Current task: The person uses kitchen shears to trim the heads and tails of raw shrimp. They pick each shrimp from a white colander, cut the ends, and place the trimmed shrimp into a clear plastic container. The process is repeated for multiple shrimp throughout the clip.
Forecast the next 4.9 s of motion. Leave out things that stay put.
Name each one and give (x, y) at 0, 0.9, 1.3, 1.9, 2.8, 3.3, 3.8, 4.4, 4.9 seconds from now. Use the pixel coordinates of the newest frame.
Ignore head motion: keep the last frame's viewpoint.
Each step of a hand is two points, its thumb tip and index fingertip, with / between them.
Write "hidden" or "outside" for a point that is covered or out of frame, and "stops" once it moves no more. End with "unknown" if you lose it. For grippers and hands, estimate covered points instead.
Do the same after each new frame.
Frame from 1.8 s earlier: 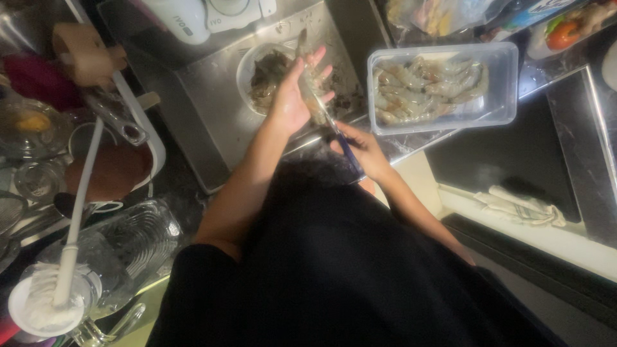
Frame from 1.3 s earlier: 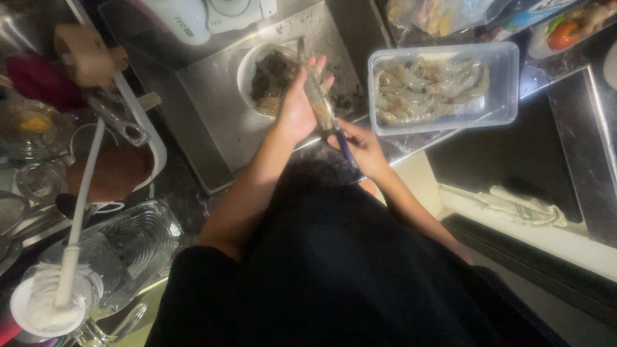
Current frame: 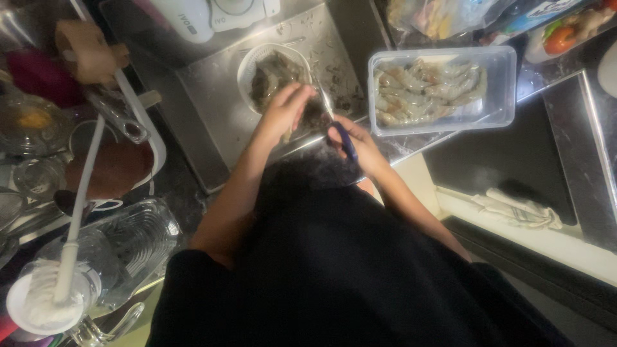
blue-handled kitchen shears: (335, 122) (338, 136) (339, 129) (339, 118) (328, 117) (333, 121) (334, 126) (335, 136) (332, 138)
raw shrimp: (292, 120) (377, 79) hidden hidden hidden hidden hidden hidden hidden
raw shrimp: hidden hidden hidden hidden (277, 77) (284, 85) (283, 84) (279, 81) (285, 88)
left hand: (308, 89)/(315, 95) (374, 87)/(384, 66) (354, 51)/(363, 30) (272, 93)/(274, 96) (299, 87)/(286, 72) (305, 95)/(293, 80) (302, 96)/(294, 81) (293, 99)/(293, 76) (298, 105)/(298, 87)
right hand: (330, 132)/(322, 119) (332, 137)/(329, 139) (337, 136)/(337, 139) (337, 127)/(337, 133) (330, 125)/(319, 116) (337, 126)/(319, 120) (335, 135)/(329, 137) (335, 153)/(327, 132) (331, 154)/(326, 135)

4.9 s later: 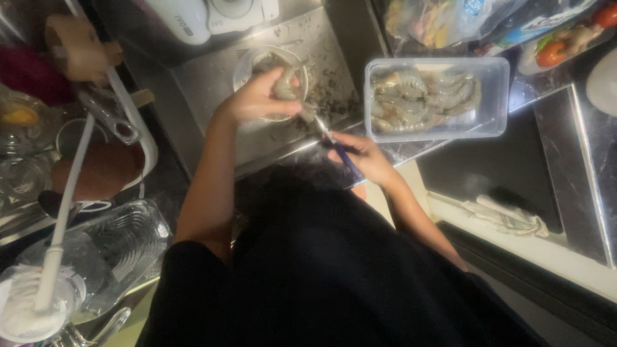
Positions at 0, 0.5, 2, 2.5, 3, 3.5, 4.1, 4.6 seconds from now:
blue-handled kitchen shears: (332, 140) (324, 144) (329, 136) (330, 130) (331, 125) (335, 129) (341, 141) (342, 119)
raw shrimp: (286, 89) (293, 93) (307, 98) (302, 93) (293, 117) (294, 123) (420, 86) (420, 86)
left hand: (300, 106)/(300, 87) (277, 59)/(290, 72) (286, 65)/(308, 63) (278, 66)/(297, 64) (307, 90)/(309, 92) (318, 95)/(316, 98) (408, 50)/(413, 41) (275, 97)/(273, 98)
right hand: (330, 156)/(325, 137) (320, 160)/(321, 132) (324, 147)/(327, 121) (326, 141)/(324, 125) (331, 137)/(326, 122) (332, 141)/(326, 131) (336, 135)/(332, 137) (344, 125)/(341, 131)

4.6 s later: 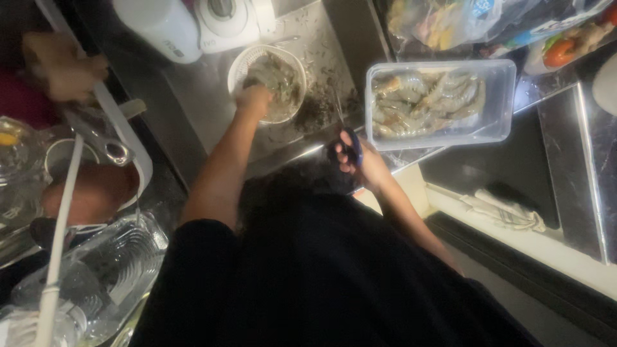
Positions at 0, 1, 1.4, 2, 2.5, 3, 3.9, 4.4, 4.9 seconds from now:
blue-handled kitchen shears: (344, 129) (337, 136) (340, 145) (335, 149) (335, 133) (333, 138) (336, 150) (333, 152) (328, 150)
raw shrimp: hidden (261, 77) (263, 48) (265, 78) (283, 95) (282, 93) (289, 104) (292, 105) (300, 109)
left hand: (270, 97)/(268, 99) (265, 81)/(262, 91) (264, 63)/(253, 53) (285, 85)/(273, 65) (303, 105)/(293, 96) (300, 105)/(297, 89) (305, 125)/(305, 89) (283, 71)/(292, 87) (284, 70)/(303, 78)
right hand: (347, 136)/(343, 141) (340, 145)/(337, 150) (343, 153)/(340, 158) (340, 161)/(332, 155) (338, 138)/(322, 129) (332, 146)/(332, 152) (336, 170)/(334, 142) (332, 170)/(329, 145) (327, 164)/(328, 136)

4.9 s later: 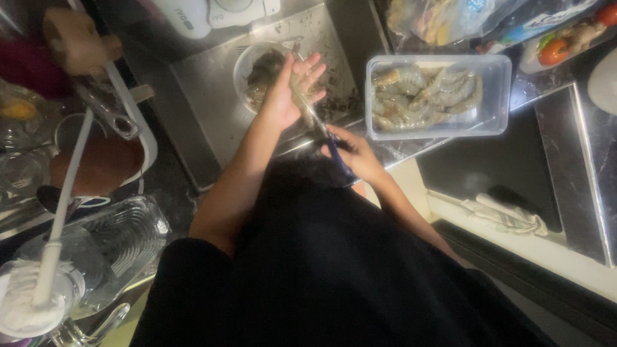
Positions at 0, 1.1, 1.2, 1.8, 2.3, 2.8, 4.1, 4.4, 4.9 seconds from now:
blue-handled kitchen shears: (326, 138) (330, 134) (329, 134) (332, 126) (333, 126) (342, 144) (344, 120) (342, 122) (337, 132)
raw shrimp: (300, 95) (311, 99) (311, 99) (292, 114) (291, 121) (414, 73) hidden hidden hidden
left hand: (286, 57)/(304, 67) (290, 69)/(309, 68) (291, 69)/(309, 65) (299, 79)/(301, 77) (310, 88)/(311, 92) (420, 57)/(420, 58) (283, 121)/(287, 100) (278, 119)/(279, 113) (277, 72)/(269, 55)
right hand: (325, 151)/(327, 125) (325, 144)/(328, 122) (323, 144)/(325, 124) (330, 137)/(325, 123) (330, 136)/(323, 131) (336, 137)/(331, 133) (346, 123)/(343, 133) (343, 125)/(341, 136) (339, 141)/(326, 139)

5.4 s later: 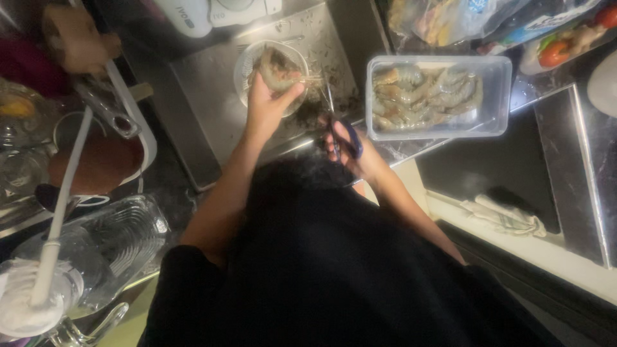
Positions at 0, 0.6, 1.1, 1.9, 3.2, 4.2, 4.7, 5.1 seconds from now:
blue-handled kitchen shears: (334, 117) (334, 120) (333, 124) (328, 138) (328, 133) (334, 127) (323, 128) (323, 121)
raw shrimp: (275, 80) (281, 83) (282, 81) (286, 82) (306, 92) (284, 100) (274, 110) (281, 120)
left hand: (300, 88)/(277, 58) (304, 93)/(288, 64) (298, 95)/(278, 71) (294, 94)/(295, 81) (286, 63)/(306, 67) (278, 74)/(292, 74) (284, 83)/(286, 81) (298, 95)/(300, 94)
right hand: (339, 123)/(320, 119) (337, 129)/(324, 128) (335, 135)/(325, 133) (325, 153)/(322, 135) (324, 145)/(327, 124) (328, 137)/(323, 129) (329, 134)/(312, 133) (326, 130)/(314, 127)

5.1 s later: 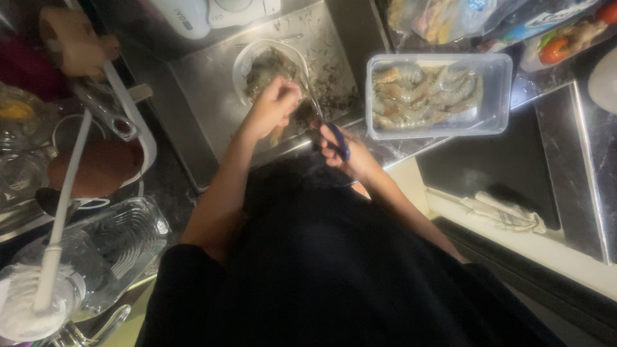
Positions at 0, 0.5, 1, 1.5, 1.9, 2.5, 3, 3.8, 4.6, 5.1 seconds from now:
blue-handled kitchen shears: (323, 120) (328, 120) (327, 121) (330, 121) (329, 126) (339, 127) (338, 123) (326, 129) (334, 124) (336, 130)
raw shrimp: (280, 120) (286, 118) (288, 116) (287, 117) (295, 109) hidden hidden hidden hidden hidden
raw shrimp: hidden hidden hidden hidden hidden hidden hidden (259, 61) (277, 82) (270, 77)
left hand: (297, 94)/(298, 93) (304, 93)/(304, 90) (305, 92)/(304, 88) (305, 93)/(305, 90) (312, 84)/(310, 82) (319, 42)/(321, 44) (283, 111)/(280, 105) (256, 50)/(262, 48) (298, 90)/(286, 77) (291, 82)/(289, 63)
right hand: (326, 129)/(314, 126) (329, 129)/(325, 131) (329, 129)/(318, 125) (331, 131)/(331, 135) (329, 136)/(328, 139) (337, 136)/(337, 140) (336, 131)/(336, 138) (329, 141)/(319, 148) (331, 131)/(325, 132) (339, 144)/(334, 128)

